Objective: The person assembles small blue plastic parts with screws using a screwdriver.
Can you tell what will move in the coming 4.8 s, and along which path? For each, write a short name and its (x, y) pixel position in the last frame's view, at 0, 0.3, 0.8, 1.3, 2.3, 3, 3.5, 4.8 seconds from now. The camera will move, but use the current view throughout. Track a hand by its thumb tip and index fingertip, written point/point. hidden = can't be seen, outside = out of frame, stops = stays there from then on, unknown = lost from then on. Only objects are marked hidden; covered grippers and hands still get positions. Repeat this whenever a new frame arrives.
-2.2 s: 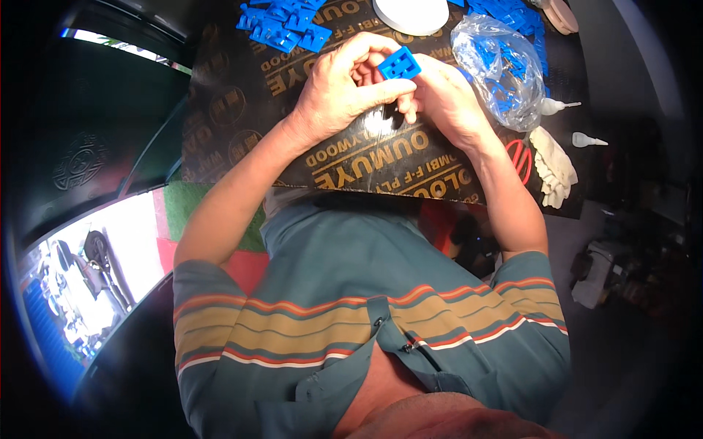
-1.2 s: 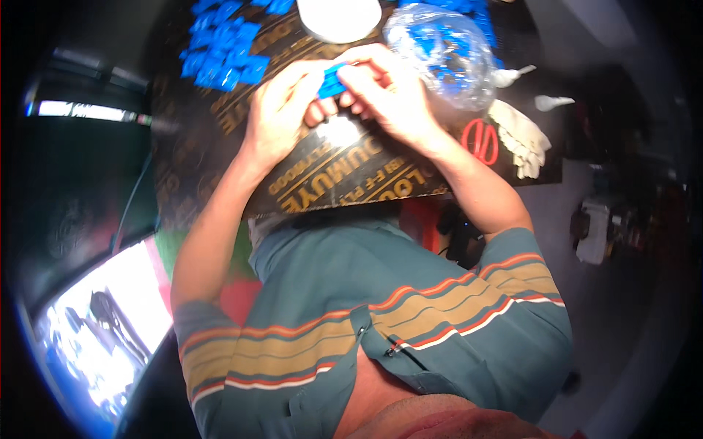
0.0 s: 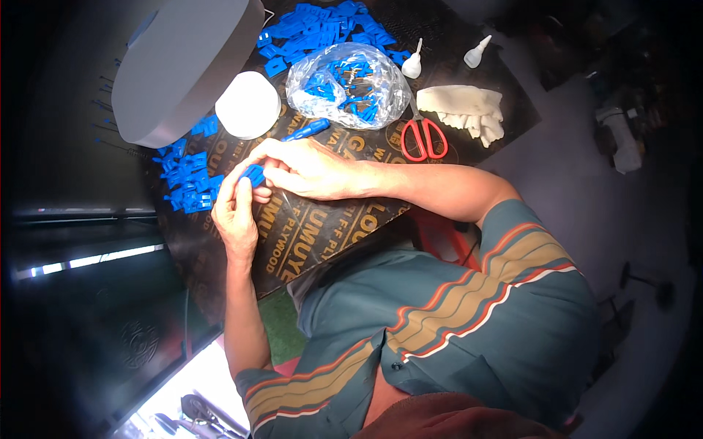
blue plastic clip assembly: (254, 176) (254, 182) (252, 188) (261, 197) (265, 173) (239, 167) (227, 156) hidden
left hand: (246, 180)/(249, 163) (244, 184)/(246, 169) (242, 195)/(237, 176) (262, 205)/(244, 164) (276, 178)/(271, 160) (246, 169)/(239, 158) (233, 157)/(224, 152) (220, 152)/(212, 142)
right hand: (268, 174)/(257, 163) (266, 179)/(255, 170) (264, 193)/(254, 175) (263, 187)/(259, 170) (279, 165)/(276, 157) (279, 164)/(271, 154) (278, 173)/(272, 169) (278, 181)/(275, 177)

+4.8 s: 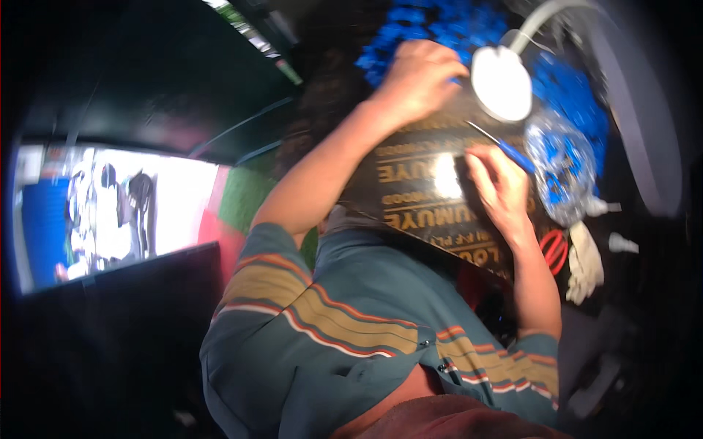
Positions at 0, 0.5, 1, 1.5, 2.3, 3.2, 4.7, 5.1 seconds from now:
blue plastic square base: hidden hidden hidden hidden hidden (500, 140) (478, 166) (480, 167)
left hand: (456, 85)/(462, 72) (462, 80)/(458, 72) (495, 125)/(483, 119) (493, 171)/(488, 165) (512, 184)/(500, 178) (502, 150)/(505, 140) (473, 175)/(485, 154) (473, 176)/(486, 156)
right hand: (473, 161)/(473, 155) (479, 158)/(476, 151) (507, 149)/(504, 139) (593, 115)/(599, 106) (583, 118)/(593, 119) (503, 156)/(511, 142) (571, 175)/(576, 171) (576, 173)/(582, 165)

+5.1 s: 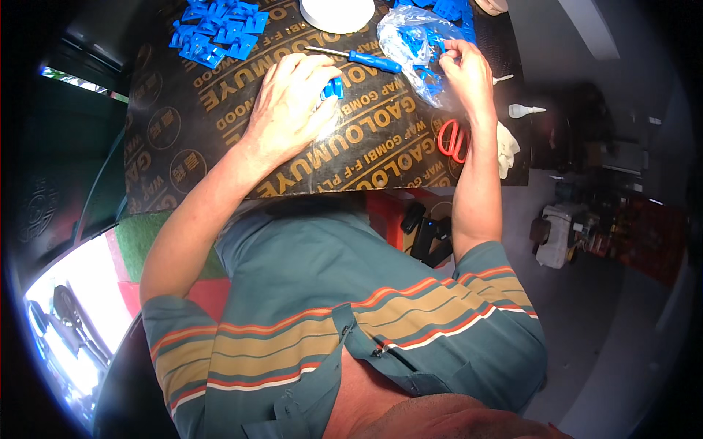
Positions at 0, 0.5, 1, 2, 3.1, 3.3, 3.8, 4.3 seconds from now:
blue plastic square base: (332, 88) (342, 88) (344, 84) (329, 86) (329, 86) (329, 86) (323, 81) (317, 84)
small blue plastic lever: hidden hidden hidden (334, 51) (308, 42) (306, 42) (311, 51) (311, 58)
left hand: (328, 101)/(335, 73) (334, 96)/(333, 78) (343, 92)/(338, 78) (328, 64)/(325, 55) (287, 35)/(303, 43) (284, 36)/(298, 46) (295, 49)/(295, 44) (301, 51)/(298, 46)
right hand: (444, 56)/(448, 46) (432, 44)/(441, 43) (445, 45)/(452, 46) (339, 65)/(335, 58) (349, 52)/(344, 49) (351, 56)/(344, 49) (329, 91)/(347, 77) (329, 91)/(335, 72)

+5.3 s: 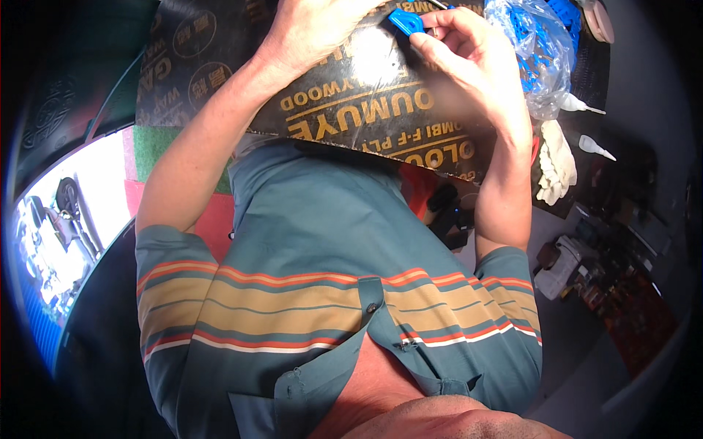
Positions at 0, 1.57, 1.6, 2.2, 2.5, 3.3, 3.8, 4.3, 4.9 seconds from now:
blue plastic square base: (406, 22) (410, 8) (410, 8) (416, 5) (422, 5) (420, 3) (430, 17) (416, 14) (416, 11)
right hand: (417, 40)/(429, 30) (413, 28)/(432, 4) (412, 28)/(432, 4) (415, 24)/outside (416, 18)/outside (451, 14)/outside (409, 40)/outside (407, 30)/outside (404, 30)/outside

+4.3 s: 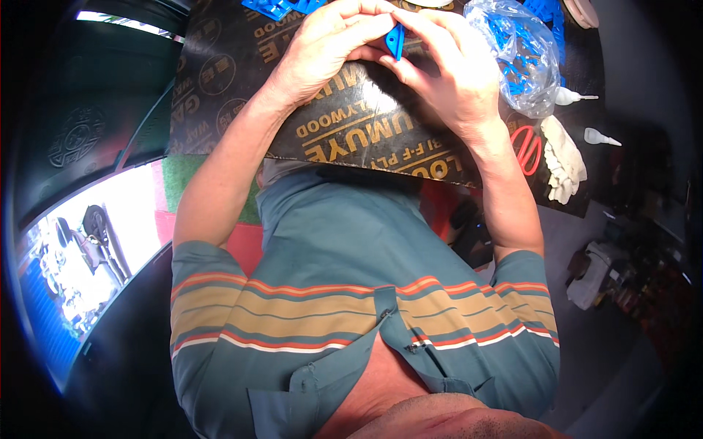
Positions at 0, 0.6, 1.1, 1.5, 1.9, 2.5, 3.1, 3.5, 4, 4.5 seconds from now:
blue plastic square base: (395, 41) (397, 38) (396, 40) (391, 42) (378, 36) (387, 41) (390, 37) (389, 35) (384, 33) (382, 27)
left hand: (382, 19)/(396, 16) (383, 14)/(393, 17) (382, 15)/(392, 19) (381, 22)/(387, 21) (369, 15)/(374, 17) (373, 17)/(380, 24) (378, 19)/(381, 18) (379, 16)/(382, 12) (372, 14)/(376, 12) (368, 7)/(375, 7)
right hand: (393, 56)/(401, 5) (392, 56)/(401, 11) (391, 60)/(401, 14) (389, 64)/(396, 19) (393, 61)/(404, 14) (391, 69)/(392, 17) (394, 62)/(396, 14) (392, 58)/(399, 13) (396, 58)/(407, 10) (427, 32)/(413, 14)

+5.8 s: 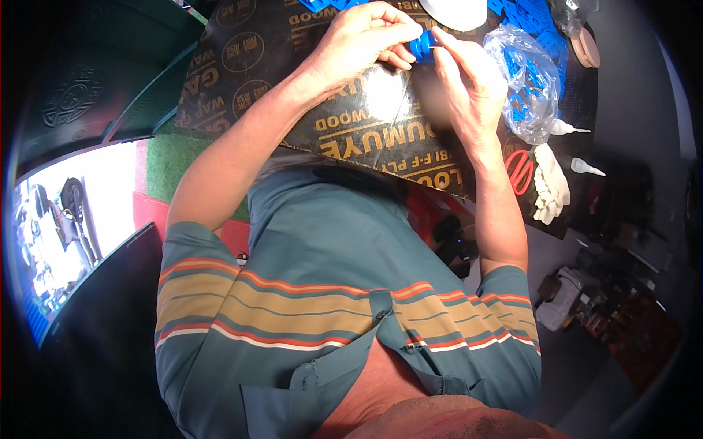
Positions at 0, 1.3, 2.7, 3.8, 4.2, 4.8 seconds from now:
blue plastic square base: (422, 47) (424, 48) (411, 69) (402, 65) stops
left hand: (414, 29)/(413, 34) (409, 24)/(418, 32) (412, 54)/(414, 39) (506, 348)/(550, 348) (483, 411)/(525, 401) (390, 339)/(482, 355)
right hand: (438, 55)/(438, 32) (442, 51)/(439, 42) (419, 79)/(425, 57) (416, 77)/(421, 55) (416, 83)/(422, 62) (419, 77)/(424, 57)

